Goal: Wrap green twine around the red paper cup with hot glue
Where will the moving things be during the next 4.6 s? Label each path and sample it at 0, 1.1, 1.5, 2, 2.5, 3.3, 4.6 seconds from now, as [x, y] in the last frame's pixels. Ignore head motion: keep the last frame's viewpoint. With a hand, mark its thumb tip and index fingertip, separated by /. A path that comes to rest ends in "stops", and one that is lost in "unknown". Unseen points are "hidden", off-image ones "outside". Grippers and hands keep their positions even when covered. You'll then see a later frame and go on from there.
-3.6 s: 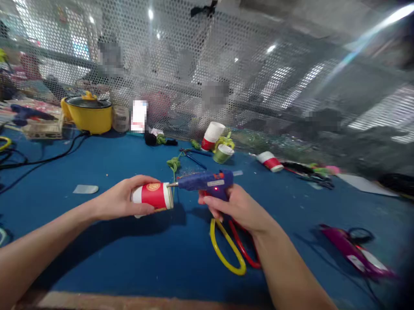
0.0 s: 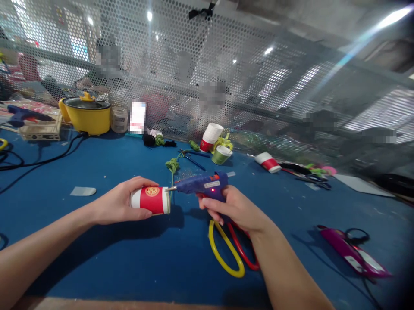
red and white paper cup: [151, 200] [150, 201] [153, 203] [158, 205] [154, 199] [152, 199] [149, 198]
left hand: [153, 213]/[159, 189] [153, 215]/[158, 189] [153, 206]/[161, 188] [154, 211]/[165, 188] [155, 209]/[159, 185] [155, 213]/[158, 186] [154, 201]/[155, 187]
right hand: [200, 199]/[202, 207] [200, 197]/[199, 203] [199, 190]/[194, 190] [194, 196]/[190, 202] [197, 196]/[193, 196] [196, 196]/[195, 203] [200, 200]/[200, 208]

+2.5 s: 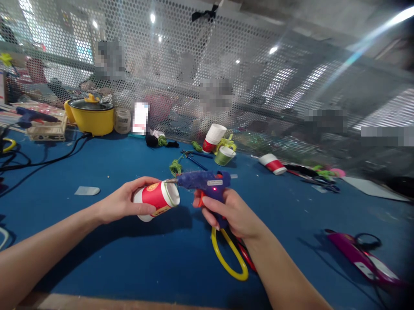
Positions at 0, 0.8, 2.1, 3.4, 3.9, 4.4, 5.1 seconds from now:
red and white paper cup: [157, 200] [155, 199] [152, 198] [159, 200] [168, 201] [168, 212] [165, 220]
blue hot glue gun: [208, 182] [206, 183] [210, 185] hidden [228, 186] stops
left hand: [158, 209]/[161, 186] [158, 213]/[161, 187] [157, 201]/[157, 187] [164, 202]/[166, 187] [172, 206]/[170, 177] [172, 217]/[171, 191] [172, 213]/[170, 200]
right hand: [200, 197]/[195, 197] [199, 198]/[198, 204] [203, 201]/[203, 209] [197, 181]/[197, 184] [181, 192]/[187, 195] [178, 191]/[176, 195] [172, 201]/[171, 206]

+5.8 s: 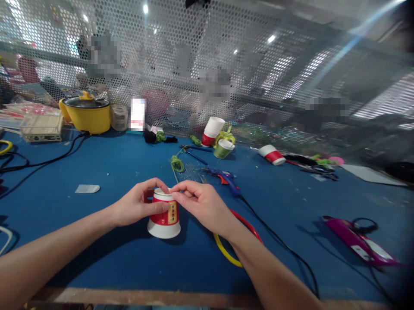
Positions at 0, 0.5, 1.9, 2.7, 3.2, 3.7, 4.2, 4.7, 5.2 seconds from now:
red and white paper cup: [164, 214] [164, 214] [163, 215] [159, 189] [157, 192] [159, 195] [157, 191] stops
blue hot glue gun: [226, 178] [226, 178] [226, 178] [226, 178] [227, 174] [227, 171] [199, 186] [195, 189] [197, 190]
left hand: [171, 205]/[168, 195] [169, 205]/[168, 194] [167, 207]/[169, 189] [161, 185]/[152, 165] [164, 188]/[149, 168] [169, 193]/[158, 178] [166, 186]/[156, 176] stops
right hand: [174, 194]/[169, 196] [173, 194]/[169, 199] [172, 201]/[163, 193] [166, 201]/[167, 198] [209, 164]/[212, 166] [222, 173]/[224, 174] [188, 197]/[187, 201] stops

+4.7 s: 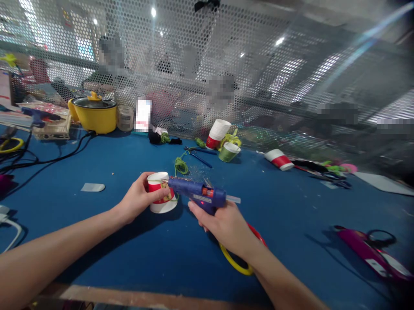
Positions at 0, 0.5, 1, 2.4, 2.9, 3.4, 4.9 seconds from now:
right hand: [190, 202]/[189, 203] [192, 202]/[190, 206] [194, 200]/[192, 203] [193, 201]/[190, 203] [190, 204]/[188, 207] [190, 204]/[188, 205] [195, 197]/[197, 206]

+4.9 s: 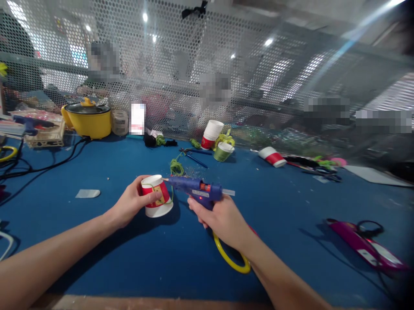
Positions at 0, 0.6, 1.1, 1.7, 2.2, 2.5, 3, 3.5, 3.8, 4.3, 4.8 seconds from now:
red and white paper cup: [156, 195] [157, 196] [156, 196] [156, 195] [155, 196] [158, 197] [159, 202] [161, 204] [161, 205] [162, 207] [163, 210]
blue hot glue gun: [199, 189] [199, 188] [208, 176] [228, 178] [229, 183] stops
left hand: [162, 192]/[156, 180] [163, 191]/[157, 180] [163, 191]/[157, 179] [163, 191]/[156, 179] [164, 190]/[158, 180] [165, 192]/[159, 181] [168, 200]/[161, 185] [169, 202]/[164, 187] [168, 204]/[163, 186] [169, 207]/[165, 189] [168, 209]/[167, 189]
right hand: [190, 197]/[191, 206] [190, 198]/[193, 207] [198, 189]/[203, 194] [226, 176]/[237, 189] [158, 205]/[166, 204] [170, 194]/[173, 200] [178, 189]/[177, 195] stops

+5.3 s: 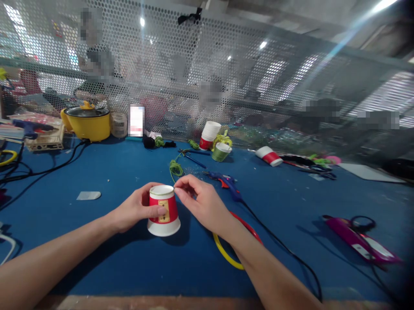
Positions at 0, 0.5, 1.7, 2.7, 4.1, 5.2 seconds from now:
left hand: [168, 209]/[168, 190] [166, 212]/[168, 192] [163, 214]/[169, 193] [162, 216]/[168, 191] [162, 201]/[160, 195] [162, 198]/[158, 198]
right hand: [178, 189]/[175, 191] [176, 191]/[170, 194] [176, 194]/[170, 199] [173, 197]/[169, 202] [169, 194]/[164, 198] [180, 181]/[170, 176]

